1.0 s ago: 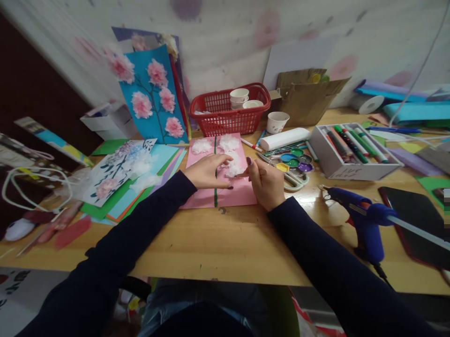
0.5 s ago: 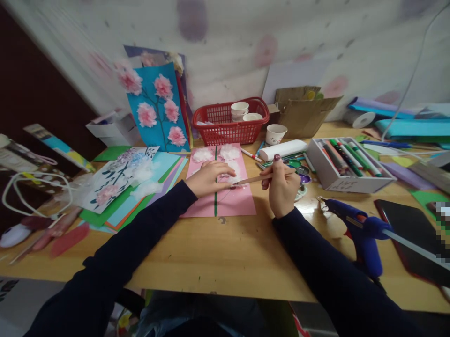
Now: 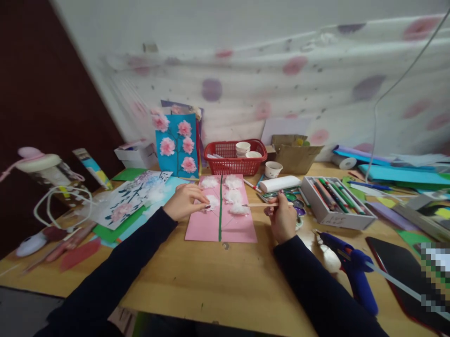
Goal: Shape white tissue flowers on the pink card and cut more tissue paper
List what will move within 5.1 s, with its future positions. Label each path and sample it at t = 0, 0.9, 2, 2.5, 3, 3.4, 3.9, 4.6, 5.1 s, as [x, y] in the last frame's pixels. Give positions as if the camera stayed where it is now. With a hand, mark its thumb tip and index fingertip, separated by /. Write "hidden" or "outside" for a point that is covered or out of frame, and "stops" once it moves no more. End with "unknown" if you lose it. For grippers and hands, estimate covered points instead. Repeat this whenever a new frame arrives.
wooden pencil: [266, 205] [255, 211] [258, 210] [260, 210] [260, 211] [262, 212] [260, 217] [253, 223] [259, 217]
small white tissue square: hidden hidden [235, 215] [238, 215] [236, 216] [238, 218] [238, 230] [237, 238] [238, 232]
left hand: [209, 204]/[208, 205] [137, 189]/[136, 190] [231, 219]/[231, 199] [237, 223]/[236, 206] [235, 220]/[235, 205] [235, 222]/[233, 202] [236, 229]/[239, 213] [241, 236]/[244, 218] [239, 240]/[243, 218]
right hand: [280, 191]/[274, 203] [264, 193]/[261, 206] [267, 194]/[264, 206] [269, 194]/[267, 207] [268, 196]/[266, 209] [270, 197]/[268, 208] [267, 194]/[265, 212] [263, 195]/[258, 217] [273, 194]/[265, 212]

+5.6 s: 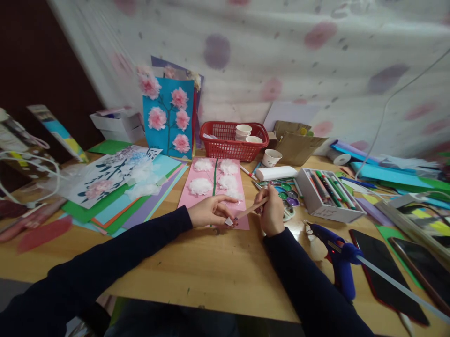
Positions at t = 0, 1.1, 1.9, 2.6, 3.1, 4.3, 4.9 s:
wooden pencil: [252, 208] [252, 208] [254, 196] [257, 197] [250, 198] [255, 201] [257, 196]
small white tissue square: [230, 221] [233, 220] [233, 197] stops
left hand: [233, 227]/[238, 204] [234, 220]/[236, 204] [228, 200]/[232, 192] [230, 197]/[238, 187] [229, 197]/[238, 186] [231, 197]/[238, 187] [171, 159]/[175, 152]

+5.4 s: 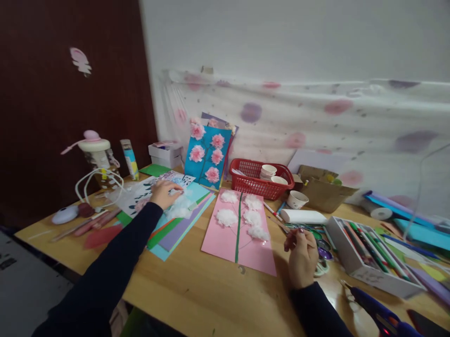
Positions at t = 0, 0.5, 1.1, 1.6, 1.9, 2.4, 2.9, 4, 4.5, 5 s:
wooden pencil: [285, 230] [285, 229] [279, 242] [278, 248] [279, 247] [283, 242] [282, 246] [284, 240] [294, 241] [288, 242]
small white tissue square: hidden [192, 195] [258, 240] [256, 248] [256, 252] [258, 249] [258, 252] [262, 237] [267, 238] [266, 237]
left hand: [182, 192]/[182, 192] [197, 198]/[196, 199] [263, 240]/[258, 223] [260, 250]/[258, 233] [262, 252]/[260, 237] [264, 258]/[260, 238] [264, 255]/[261, 240] [263, 234]/[264, 217] [267, 239]/[273, 225] [268, 238]/[274, 225]
right hand: [298, 228]/[293, 234] [292, 228]/[288, 233] [297, 230]/[289, 242] [295, 229]/[288, 244] [296, 229]/[290, 244] [306, 228]/[297, 241] [301, 229]/[295, 243] [302, 229]/[288, 241] [317, 231]/[297, 239] [304, 229]/[290, 238]

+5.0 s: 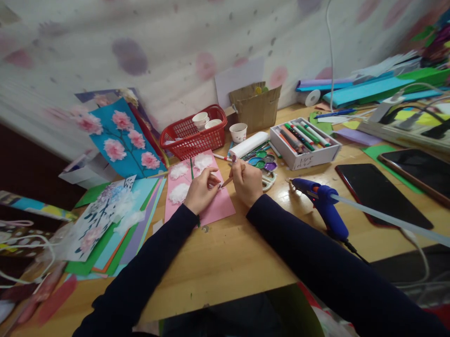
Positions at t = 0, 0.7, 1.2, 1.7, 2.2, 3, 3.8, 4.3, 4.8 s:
small white tissue square: [157, 227] [157, 227] [157, 227] [157, 227] [165, 210] [212, 194] [209, 190] stops
left hand: [219, 187]/[219, 172] [209, 196]/[212, 189] [202, 216]/[207, 215] [149, 222]/[152, 219] [161, 210]/[159, 204] [209, 196]/[208, 182] [204, 193]/[202, 180] [208, 197]/[207, 182] [201, 189]/[199, 176]
right hand: [235, 160]/[231, 176] [232, 163]/[229, 178] [241, 158]/[235, 175] [240, 158]/[235, 176] [240, 158]/[236, 175] [239, 159]/[238, 174] [245, 155]/[241, 171] [239, 156]/[237, 174] [240, 156]/[234, 175]

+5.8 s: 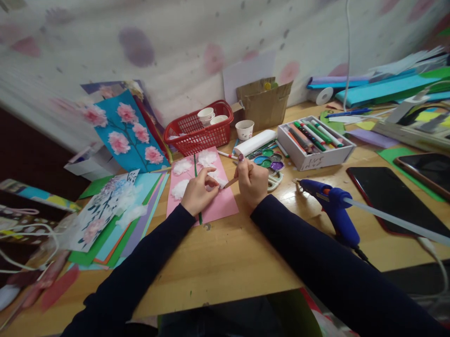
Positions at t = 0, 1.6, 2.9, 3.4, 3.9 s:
wooden pencil: [233, 181] [230, 182] [225, 201] [231, 213] [229, 194]
small white tissue square: hidden hidden hidden [112, 211] [185, 216]
left hand: [217, 188]/[217, 172] [219, 188]/[219, 171] [97, 211]/[102, 208] [108, 211]/[104, 213] [176, 217]/[182, 196]
right hand: [244, 158]/[238, 178] [236, 161]/[232, 177] [220, 174]/[231, 185] [217, 183]/[228, 192] [229, 155]/[236, 177]

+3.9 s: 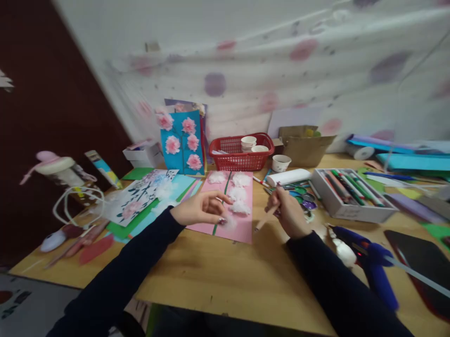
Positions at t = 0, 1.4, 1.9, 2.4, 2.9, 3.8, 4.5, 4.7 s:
wooden pencil: [267, 216] [275, 207] [273, 206] [274, 206] [272, 208] [263, 206] [268, 207] [267, 206]
small white tissue square: [229, 223] [253, 220] [252, 216] [252, 214] [252, 215] [247, 212] [251, 210] [250, 210]
left hand: [224, 221]/[227, 205] [255, 225]/[256, 205] [251, 217]/[252, 201] [251, 215]/[251, 198] [253, 213]/[253, 201] [246, 213]/[248, 198] [247, 209]/[252, 197] [248, 209]/[253, 198]
right hand: [277, 183]/[276, 204] [298, 181]/[286, 199] [295, 182]/[284, 200] [301, 183]/[290, 200] [293, 183]/[285, 201] [279, 187]/[269, 203] [282, 189]/[273, 204] [278, 191]/[271, 204]

